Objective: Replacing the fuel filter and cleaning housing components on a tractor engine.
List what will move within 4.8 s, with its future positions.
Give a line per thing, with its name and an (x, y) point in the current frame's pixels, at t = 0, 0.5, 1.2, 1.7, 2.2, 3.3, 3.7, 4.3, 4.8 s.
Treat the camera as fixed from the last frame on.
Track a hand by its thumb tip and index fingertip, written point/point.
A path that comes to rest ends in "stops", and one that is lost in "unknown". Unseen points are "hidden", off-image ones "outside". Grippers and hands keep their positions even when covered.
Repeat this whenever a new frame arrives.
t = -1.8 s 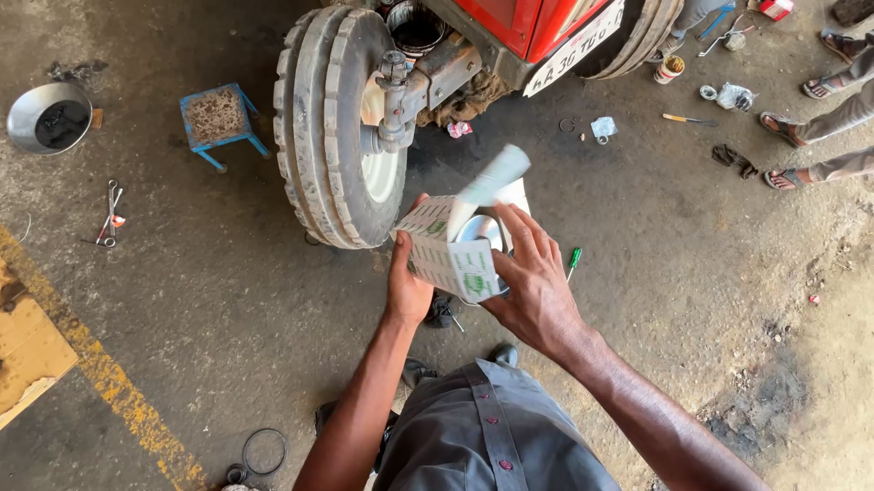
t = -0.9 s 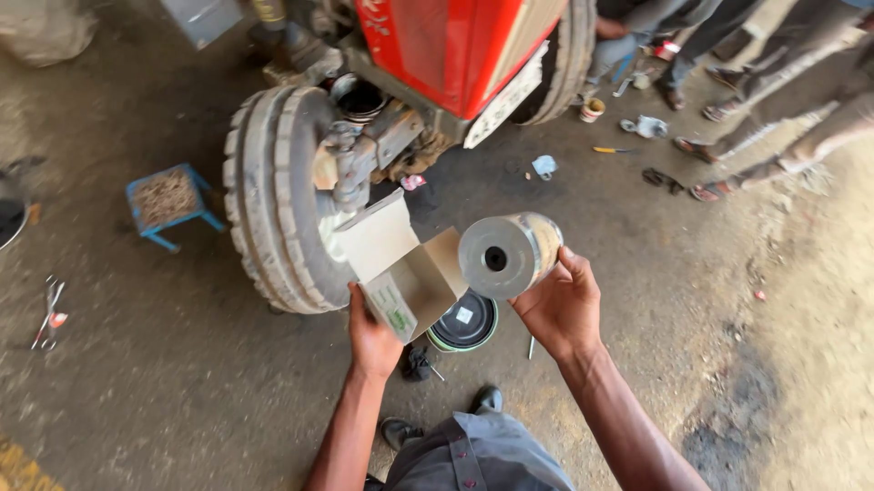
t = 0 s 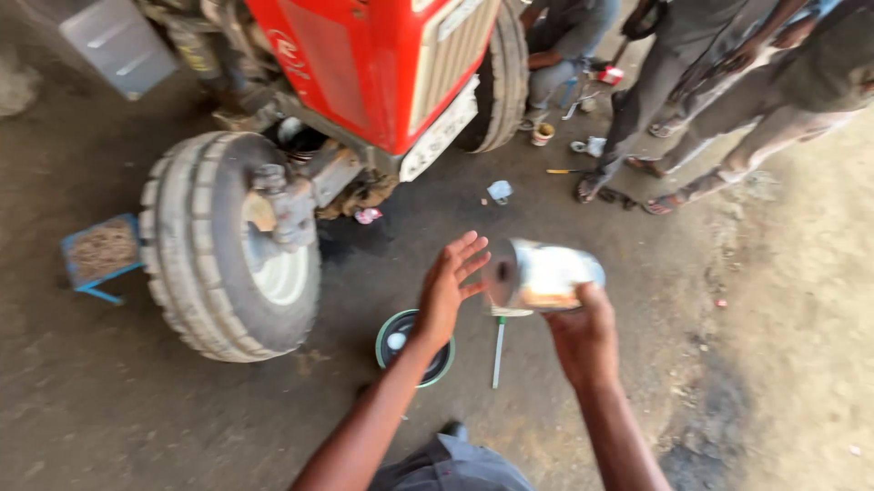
yellow cylindrical filter cartridge: (542, 277) (496, 319) (122, 452) outside outside outside outside outside outside
black rubber O-ring: hidden (510, 324) hidden hidden hidden hidden hidden outside outside
clear plastic wrapper: (549, 277) (499, 318) (127, 454) outside outside outside outside (54, 200) (62, 206)
left hand: (449, 250)/(466, 236) (491, 376)/(458, 315) (183, 479)/(72, 432) (16, 474)/outside outside outside outside outside/(52, 168) outside/(41, 165)
right hand: (588, 285)/(564, 259) (540, 316)/(525, 288) (156, 486)/(137, 457) outside outside outside outside (118, 211)/(116, 214) (106, 207)/(141, 206)

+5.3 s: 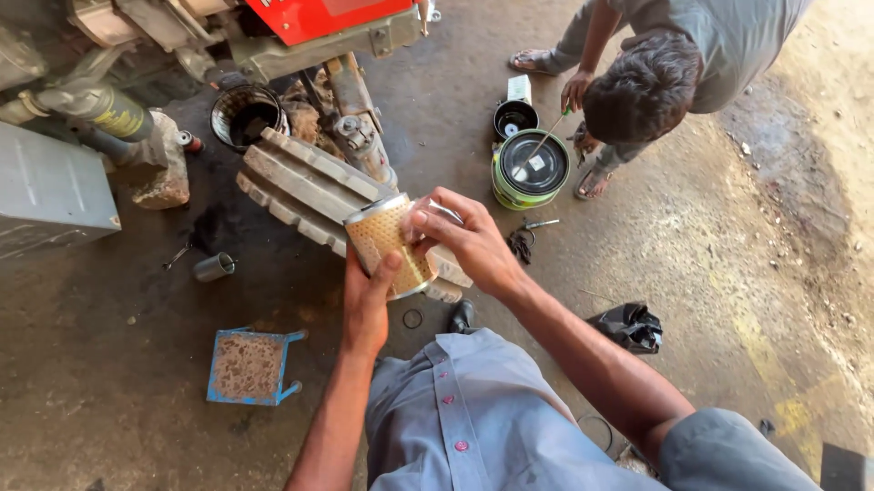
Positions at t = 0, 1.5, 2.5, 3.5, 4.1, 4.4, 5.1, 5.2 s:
yellow cylindrical filter cartridge: (391, 247) (394, 244) (366, 275) (337, 290) (325, 290) stops
black rubber O-ring: hidden hidden (371, 270) (339, 289) (349, 276) (346, 285) (367, 278) (370, 277)
clear plastic wrapper: (434, 218) (425, 230) (435, 225) hidden (396, 342) (410, 342) hidden hidden
left hand: (376, 250)/(372, 213) (386, 250)/(380, 214) (317, 282)/(369, 245) (277, 295)/(341, 255) (311, 297)/(298, 263) (306, 309)/(291, 265) (362, 311)/(282, 266) (359, 311)/(285, 265)
right hand: (421, 211)/(414, 218) (425, 232)/(416, 205) (464, 209)/(446, 219) (390, 293)/(390, 261) (363, 299)/(357, 271) (396, 269)/(383, 250) (369, 276)/(377, 280) (374, 271)/(382, 277)

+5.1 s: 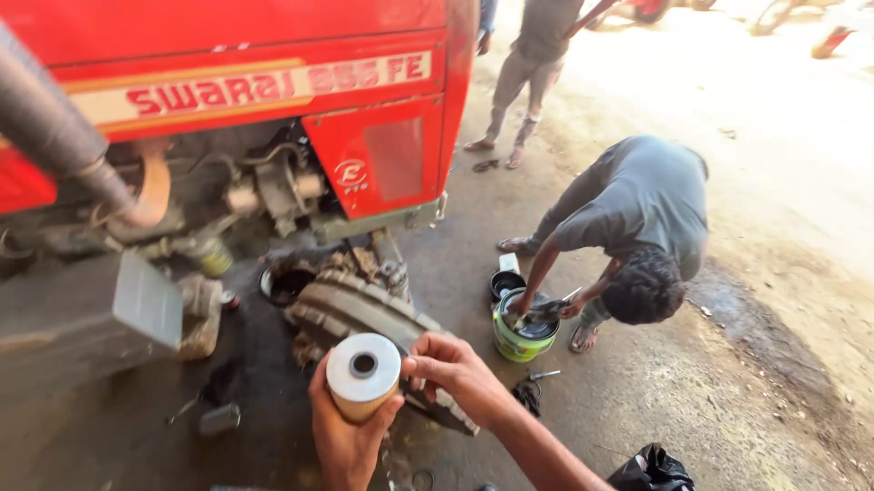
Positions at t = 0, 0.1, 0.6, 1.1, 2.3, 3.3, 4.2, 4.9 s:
yellow cylindrical filter cartridge: (363, 379) (366, 379) (331, 352) (350, 337) (376, 347) (381, 362) (381, 360) (356, 340)
black rubber O-ring: (405, 366) (408, 365) (409, 350) (410, 334) (405, 363) (401, 365) (415, 385) (415, 375)
left hand: (399, 396)/(333, 353) (396, 397)/(332, 354) (317, 363)/(293, 339) (316, 332)/(328, 313) (351, 327)/(371, 324) (361, 331)/(398, 336) (366, 329)/(395, 339) (334, 323)/(343, 324)
right hand: (409, 361)/(414, 367) (413, 358)/(418, 366) (453, 316)/(443, 299) (443, 352)/(412, 302) (413, 381)/(406, 365) (412, 396)/(407, 385) (413, 388)/(400, 381) (396, 375)/(398, 356)

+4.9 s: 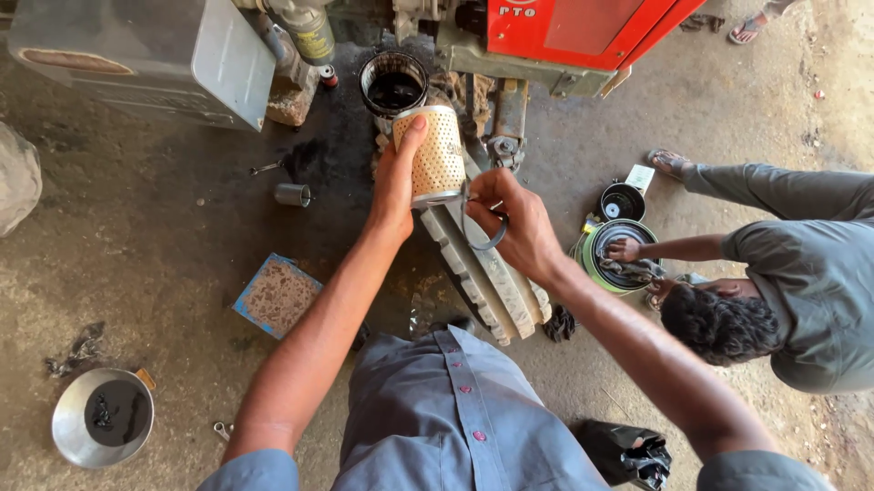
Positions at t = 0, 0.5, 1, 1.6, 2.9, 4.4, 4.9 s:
yellow cylindrical filter cartridge: (430, 155) (425, 163) (422, 244) (456, 253) (410, 240) (353, 218) (163, 164)
black rubber O-ring: (485, 221) (454, 266) (504, 238) hidden (484, 230) (540, 152) (332, 162)
left hand: (416, 126)/(419, 131) (385, 130)/(430, 132) (374, 180)/(461, 189) (395, 188)/(504, 206) (345, 182)/(460, 185) (305, 193)/(386, 178) (163, 158)/(142, 135)
right hand: (464, 212)/(475, 193) (458, 234)/(459, 230) (512, 202)/(518, 195) (477, 248)/(478, 236) (491, 235)/(485, 225) (514, 168)/(493, 165) (320, 158)/(307, 156)

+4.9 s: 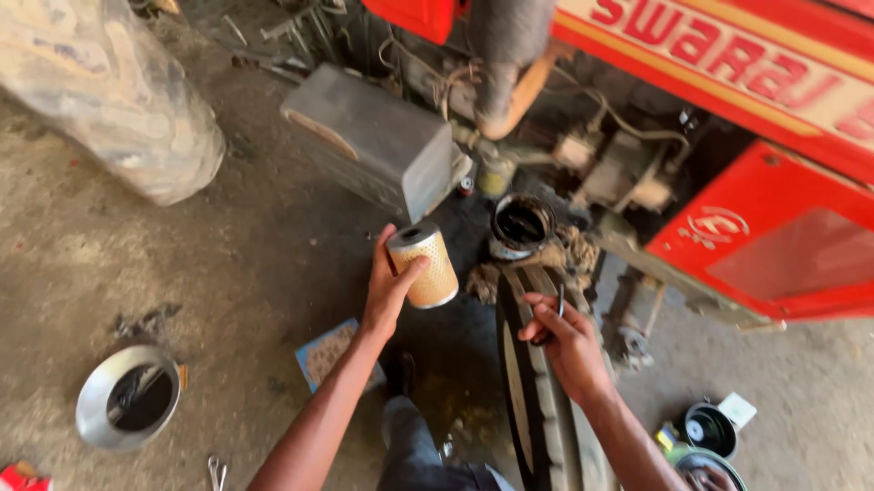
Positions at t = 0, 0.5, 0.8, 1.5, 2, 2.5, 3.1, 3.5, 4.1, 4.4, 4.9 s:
yellow cylindrical filter cartridge: (423, 266) (339, 160) (326, 154) (612, 220) stops
black rubber O-ring: (553, 314) (442, 270) (434, 257) (497, 317) (610, 379) (606, 388) (617, 386) (623, 390) (644, 376) (658, 314) (653, 354)
left hand: (419, 258)/(396, 226) (395, 210)/(364, 166) (393, 216)/(361, 168) (495, 276)/(505, 294) (608, 347)/(607, 364) (612, 347)/(611, 362) (602, 366)/(599, 372) (617, 357)/(623, 362) (614, 340)/(633, 337) (612, 321)/(622, 331) (626, 339)/(637, 354)
right hand: (546, 307)/(528, 297) (433, 265)/(420, 266) (428, 249)/(415, 251) (536, 293)/(518, 301) (644, 367)/(629, 374) (645, 368)/(629, 369) (656, 388)/(640, 387) (671, 399)/(651, 396) (699, 389)/(672, 368) (681, 371)/(669, 349) (701, 370)/(689, 362)

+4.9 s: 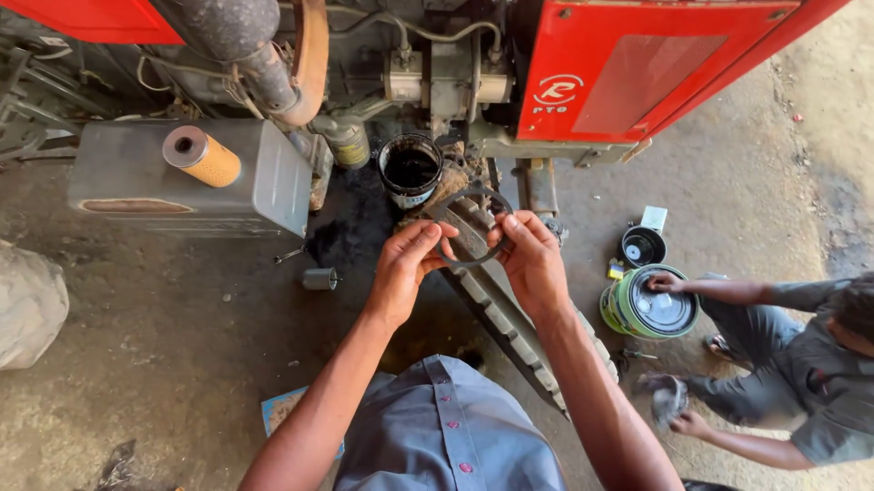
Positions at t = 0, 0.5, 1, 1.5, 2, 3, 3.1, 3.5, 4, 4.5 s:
black rubber O-ring: (468, 228) (468, 248) (462, 253) (450, 258) (461, 246) (457, 214) (460, 222) (473, 237) (474, 234) (420, 225)
left hand: (436, 228)/(454, 236) (438, 215)/(451, 215) (423, 204)/(439, 230) (434, 209)/(444, 227) (428, 217)/(443, 213) (427, 228)/(429, 222) (429, 233)/(430, 221) (445, 236)/(446, 219) (451, 215)/(453, 206) (396, 218)/(399, 214)
right hand: (513, 221)/(503, 219) (500, 225)/(484, 232) (496, 223)/(483, 241) (488, 238)/(469, 232) (501, 227)/(490, 208) (485, 230)/(481, 228) (489, 226)/(484, 221) (503, 219)/(496, 211) (495, 219)/(489, 217) (430, 223)/(432, 218)

